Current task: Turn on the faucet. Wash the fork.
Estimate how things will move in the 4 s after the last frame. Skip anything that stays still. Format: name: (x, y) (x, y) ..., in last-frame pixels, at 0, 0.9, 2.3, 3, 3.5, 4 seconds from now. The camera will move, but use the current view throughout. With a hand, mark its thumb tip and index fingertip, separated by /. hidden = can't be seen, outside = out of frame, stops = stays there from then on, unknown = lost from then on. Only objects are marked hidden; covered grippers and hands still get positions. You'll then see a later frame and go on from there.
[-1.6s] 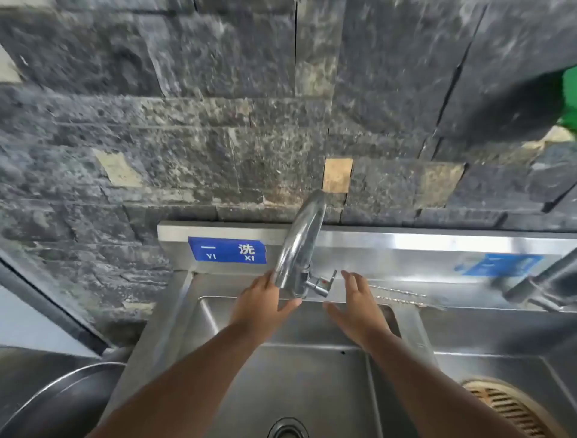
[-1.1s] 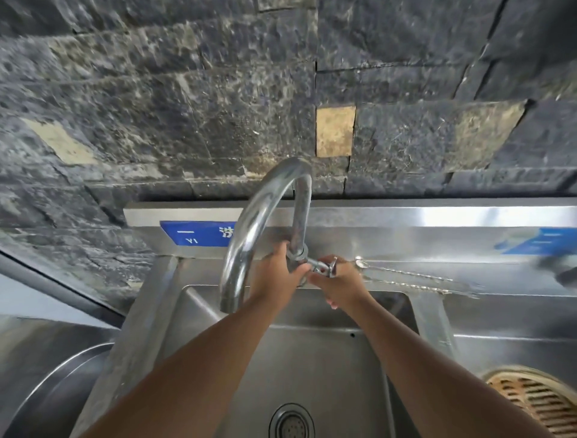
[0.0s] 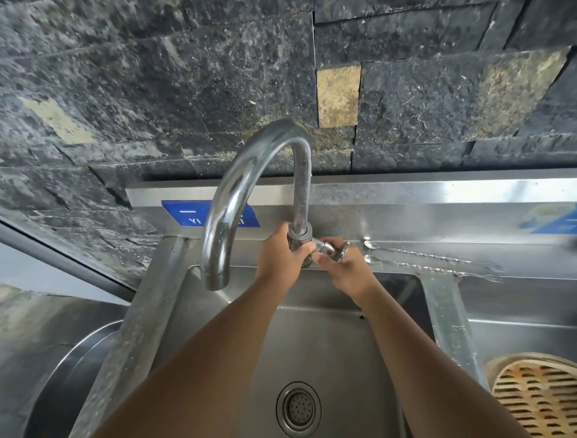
twisted steel bar spoon with fork end: (431, 269) (431, 269) (431, 269) (422, 272) (392, 315) (254, 388)
left hand: (314, 243)/(305, 233) (313, 243)/(304, 233) (341, 298)/(329, 277) (366, 321)/(358, 264) (349, 333)/(334, 287) (257, 365)/(266, 366)
right hand: (313, 253)/(313, 248) (313, 254)/(313, 248) (379, 280)/(376, 263) (417, 267)/(412, 264) (379, 305)/(380, 300) (252, 356)/(257, 350)

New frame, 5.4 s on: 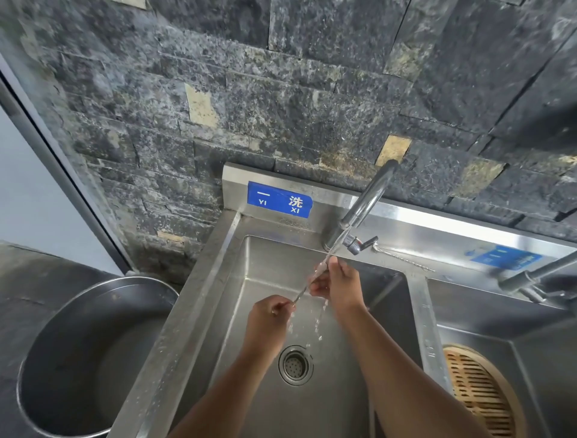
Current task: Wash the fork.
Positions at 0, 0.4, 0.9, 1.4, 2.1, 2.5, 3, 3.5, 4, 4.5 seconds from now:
twisted steel bar spoon with fork end: (298, 297) (292, 304) (294, 304) (300, 304) (298, 296) (325, 266) (334, 246) (354, 235) (354, 236) (333, 252)
left hand: (289, 307)/(295, 313) (286, 311)/(291, 317) (286, 315)/(291, 316) (293, 315)/(298, 316) (287, 305)/(302, 302) (325, 262)/(327, 277) (329, 253)/(332, 269) (314, 271)/(320, 283) (306, 278)/(319, 272) (305, 287)/(301, 300)
right hand: (330, 262)/(317, 271) (311, 270)/(308, 275) (306, 273)/(307, 265) (325, 260)/(311, 270) (317, 266)/(307, 262) (331, 260)/(331, 266) (350, 233)/(346, 240) (388, 203)/(380, 204) (405, 197)/(395, 198) (378, 215)/(368, 218)

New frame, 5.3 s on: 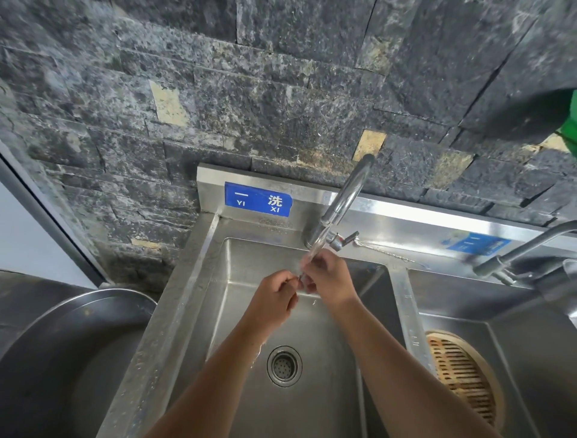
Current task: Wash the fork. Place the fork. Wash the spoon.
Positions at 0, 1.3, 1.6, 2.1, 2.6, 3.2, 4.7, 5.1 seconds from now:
twisted steel bar spoon with fork end: (298, 284) (317, 318) (390, 317) (419, 303) (417, 309) stops
twisted steel bar spoon with fork end: (389, 254) (389, 254) (389, 254) (389, 254) (389, 254) (386, 253) (320, 324) (281, 334)
left hand: (293, 283)/(300, 292) (314, 310)/(326, 311) (384, 327)/(393, 318) (417, 320)/(418, 314) (414, 318)/(419, 314) (394, 278)/(391, 273) (318, 282)/(332, 288) (291, 290)/(302, 298)
right hand: (303, 267)/(308, 266) (332, 271)/(329, 272) (390, 267)/(393, 274) (412, 276)/(412, 281) (406, 279)/(407, 283) (410, 258)/(411, 259) (328, 315)/(321, 303) (313, 292)/(314, 296)

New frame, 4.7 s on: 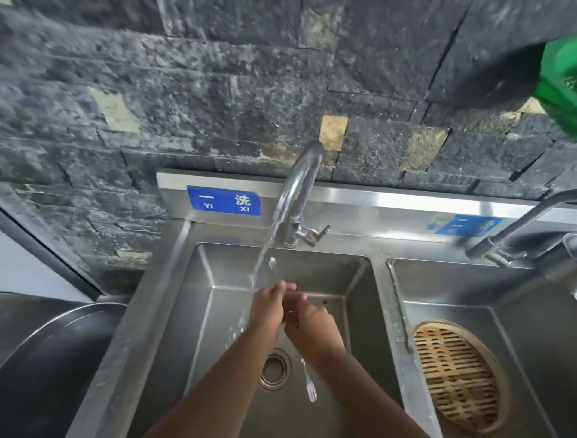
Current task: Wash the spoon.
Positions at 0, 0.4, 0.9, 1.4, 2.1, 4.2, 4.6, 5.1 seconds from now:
twisted steel bar spoon with fork end: (292, 327) (248, 341) (225, 360) (224, 363) (223, 359) (265, 244) (269, 242) (253, 265)
left hand: (283, 284)/(298, 289) (254, 294)/(266, 302) (242, 310)/(256, 320) (242, 315)/(254, 327) (246, 296)/(253, 313) (245, 288)/(250, 303) (251, 292)/(262, 288) (238, 312)/(243, 318)
right hand: (295, 317)/(290, 305) (276, 295)/(276, 299) (248, 297)/(247, 290) (258, 277)/(249, 295) (253, 271)/(247, 284) (293, 183)/(287, 188) (297, 178)/(291, 181) (293, 204)/(281, 199)

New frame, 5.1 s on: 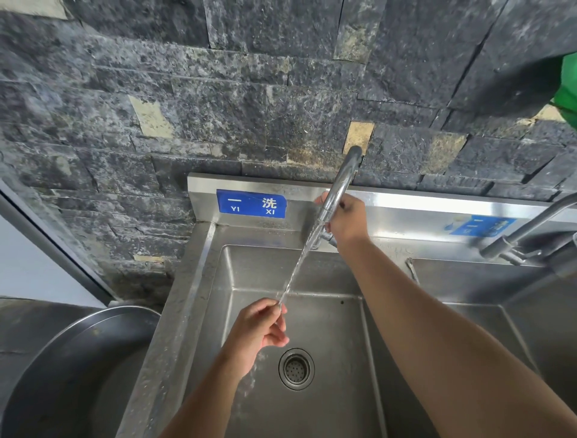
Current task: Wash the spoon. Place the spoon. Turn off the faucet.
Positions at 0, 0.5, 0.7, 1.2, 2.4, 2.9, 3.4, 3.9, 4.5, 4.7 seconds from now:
chrome faucet lever handle: (333, 240) (333, 240) (333, 240) (333, 240) (333, 240) (333, 240) (333, 240) (333, 240) (347, 235) (346, 236)
twisted steel bar spoon with fork end: (298, 263) (280, 337) (288, 346) (392, 331) (407, 297) (406, 300) (405, 287) stops
left hand: (283, 308)/(286, 315) (282, 325)/(292, 326) (289, 337)/(298, 333) (400, 328)/(400, 325) (416, 324)/(418, 315) (418, 319)/(414, 313) (380, 294)/(375, 291) (339, 235)/(328, 231) (333, 227)/(324, 210) (325, 229)/(325, 219)
right hand: (330, 206)/(319, 201) (301, 277)/(292, 280) (296, 294)/(295, 297) (382, 282)/(387, 288) (396, 260)/(400, 258) (397, 258)/(398, 257) (399, 247)/(396, 244) (353, 234)/(366, 228) (332, 240)/(337, 230) (333, 239)/(338, 233)

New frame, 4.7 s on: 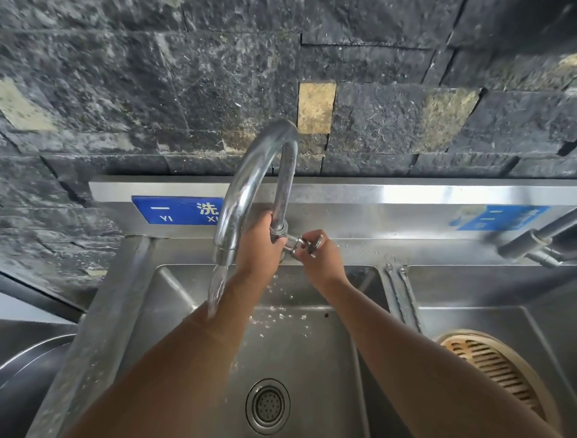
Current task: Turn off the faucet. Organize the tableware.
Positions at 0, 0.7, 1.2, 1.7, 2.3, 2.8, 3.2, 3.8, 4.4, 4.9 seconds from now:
twisted steel bar spoon with fork end: (415, 309) (415, 309) (415, 309) (415, 309) (415, 309) (415, 309) (415, 309) (415, 309) (423, 323) (475, 354)
left hand: (283, 240)/(281, 226) (282, 241)/(278, 228) (283, 237)/(277, 226) (284, 238)/(277, 226) (284, 237)/(276, 225) (312, 290)/(292, 258) (416, 344)/(390, 314) (462, 411)/(404, 376) (444, 403)/(400, 379) (440, 400)/(403, 381)
right hand: (297, 251)/(302, 243) (298, 246)/(306, 241) (298, 246)/(306, 241) (297, 246)/(306, 241) (299, 246)/(306, 242) (342, 277)/(346, 262) (434, 319)/(428, 317) (427, 334)/(434, 340) (430, 330)/(438, 345) (480, 363)/(483, 377)

